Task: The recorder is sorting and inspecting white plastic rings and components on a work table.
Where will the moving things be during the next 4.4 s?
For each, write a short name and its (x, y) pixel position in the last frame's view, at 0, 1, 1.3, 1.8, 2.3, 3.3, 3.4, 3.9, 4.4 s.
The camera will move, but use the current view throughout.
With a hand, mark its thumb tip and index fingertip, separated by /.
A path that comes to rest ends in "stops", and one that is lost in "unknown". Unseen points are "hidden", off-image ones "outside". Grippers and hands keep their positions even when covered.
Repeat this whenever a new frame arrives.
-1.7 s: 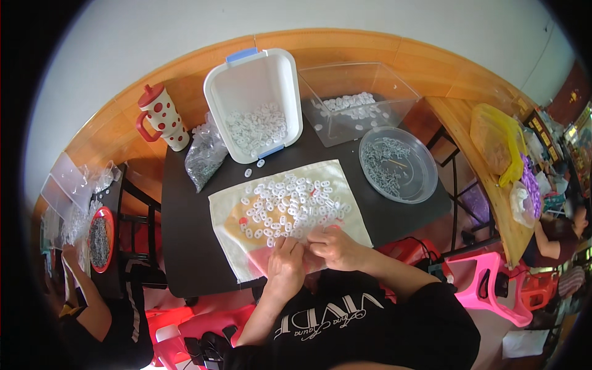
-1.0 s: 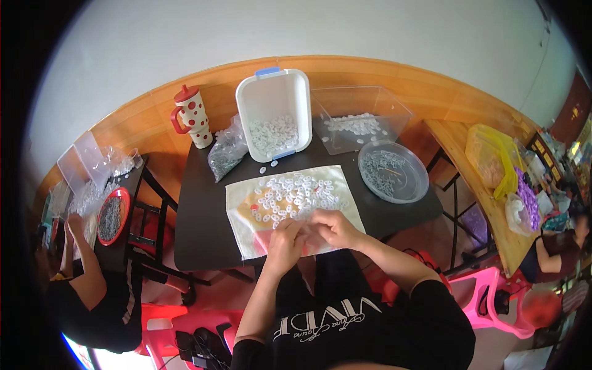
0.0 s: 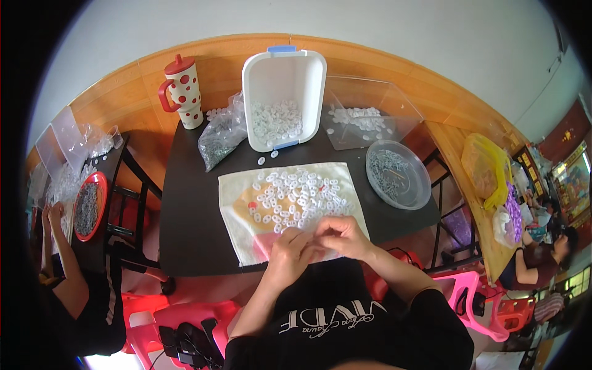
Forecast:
left hand: (309, 247)/(312, 236) (313, 248)/(315, 236) (315, 251)/(317, 239) (312, 254)/(319, 245) (300, 252)/(305, 242) (285, 234)/(289, 227) (287, 235)/(292, 232) (306, 239)/(310, 233) (313, 236)/(310, 222)
right hand: (318, 240)/(318, 239) (360, 148)/(359, 148) (320, 208)/(311, 202) (318, 221)/(313, 215) (306, 220)/(294, 216) (303, 232)/(301, 224) (315, 228)/(313, 219) (410, 186)/(407, 182) (402, 179)/(398, 175)

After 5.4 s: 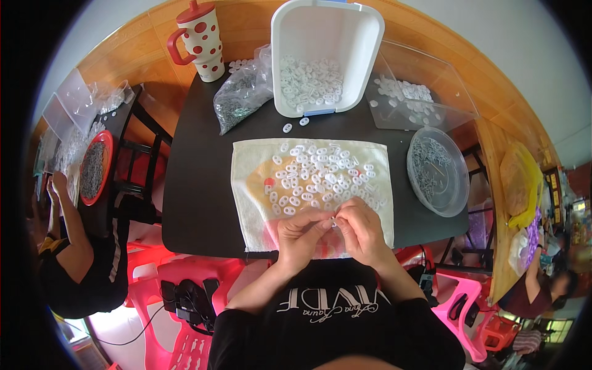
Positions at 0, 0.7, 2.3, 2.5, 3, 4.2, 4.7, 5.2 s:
right hand: (338, 217)/(340, 217) (343, 220)/(344, 214) (345, 217)/(346, 212) (346, 218)/(346, 212) (363, 204)/(363, 199) (346, 215)/(341, 208) (345, 218)/(341, 211) (345, 221)/(340, 215)

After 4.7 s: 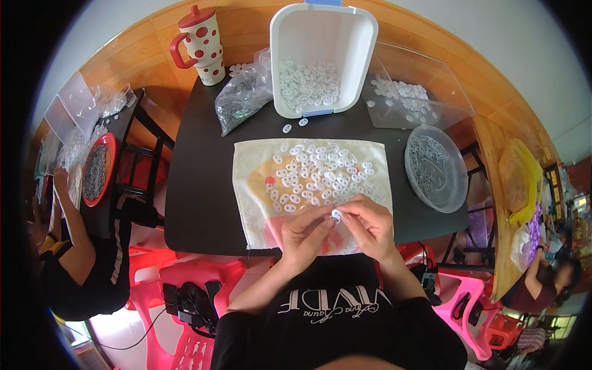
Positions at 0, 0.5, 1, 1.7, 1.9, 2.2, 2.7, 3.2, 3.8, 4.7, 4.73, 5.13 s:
left hand: (329, 225)/(331, 207) (332, 225)/(335, 209) (326, 228)/(336, 210) (326, 239)/(337, 218) (324, 240)/(336, 216) (326, 240)/(343, 207) (328, 235)/(340, 207) (325, 237)/(334, 227) (323, 237)/(332, 228) (329, 235)/(336, 222) stops
right hand: (344, 214)/(340, 207) (345, 217)/(340, 211) (344, 225)/(338, 219) (344, 239)/(340, 232) (343, 242)/(342, 234) (343, 243)/(341, 236) (348, 233)/(345, 230) (393, 127)/(391, 126) (360, 198)/(356, 194) (358, 179)/(349, 173) (357, 173)/(349, 167) (327, 184)/(315, 178)

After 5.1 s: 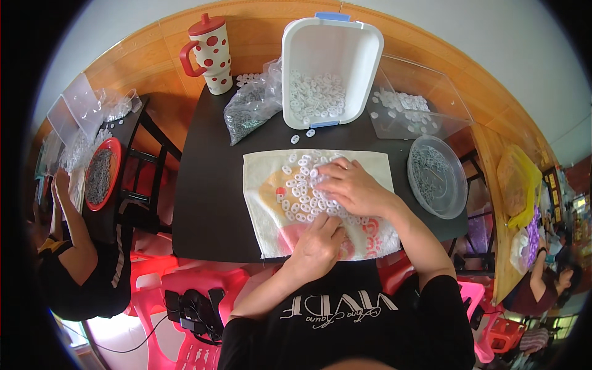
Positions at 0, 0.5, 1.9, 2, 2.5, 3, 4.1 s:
small translucent plastic base: hidden hidden hidden hidden (350, 218) (349, 228) (339, 236)
left hand: (336, 245)/(342, 234) (337, 246)/(342, 236) (334, 211)/(334, 197) (330, 214)/(332, 200) (342, 224)/(347, 207) (340, 228)/(343, 224) (335, 233)/(339, 233)
right hand: (334, 193)/(323, 187) (330, 186)/(326, 183) (343, 210)/(341, 204) (344, 212)/(341, 206) (358, 219)/(356, 212) (367, 228)/(366, 225) (432, 179)/(430, 177)

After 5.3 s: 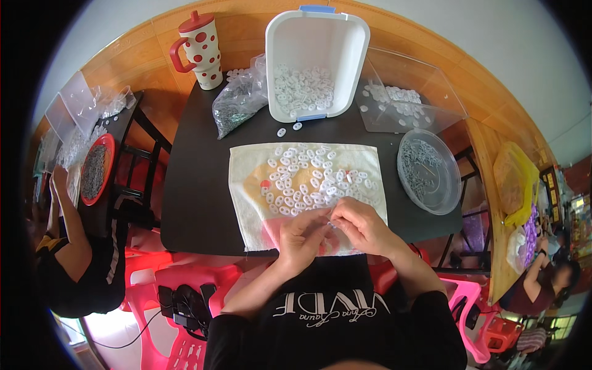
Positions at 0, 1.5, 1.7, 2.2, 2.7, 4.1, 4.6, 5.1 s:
left hand: (324, 228)/(327, 210) (317, 224)/(317, 205) (318, 224)/(318, 205) (322, 228)/(323, 207) (323, 230)/(323, 206) (316, 228)/(328, 216) (315, 234)/(322, 229) (316, 245)/(321, 235)
right hand: (336, 222)/(337, 220) (344, 228)/(339, 214) (349, 220)/(344, 209) (342, 209)/(336, 203) (337, 214)/(331, 208) (340, 232)/(339, 229) (336, 238)/(335, 236) (336, 247)/(333, 238)

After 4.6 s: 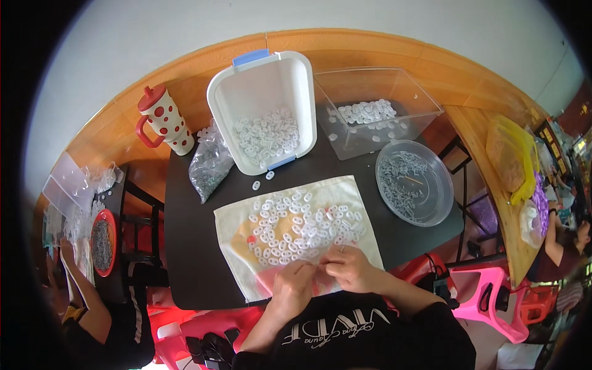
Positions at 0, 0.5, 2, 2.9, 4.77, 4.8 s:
small translucent plastic base: hidden hidden hidden (296, 256) (321, 266) (322, 265)
left hand: (309, 274)/(314, 268) (313, 284)/(315, 274) (317, 280)/(324, 267) (297, 260)/(299, 253) (315, 268)/(318, 265) (315, 267)/(318, 264)
right hand: (331, 273)/(328, 272) (333, 281)/(327, 275) (294, 226)/(284, 221) (307, 260)/(302, 258) (410, 205)/(406, 202) (406, 208)/(403, 205)

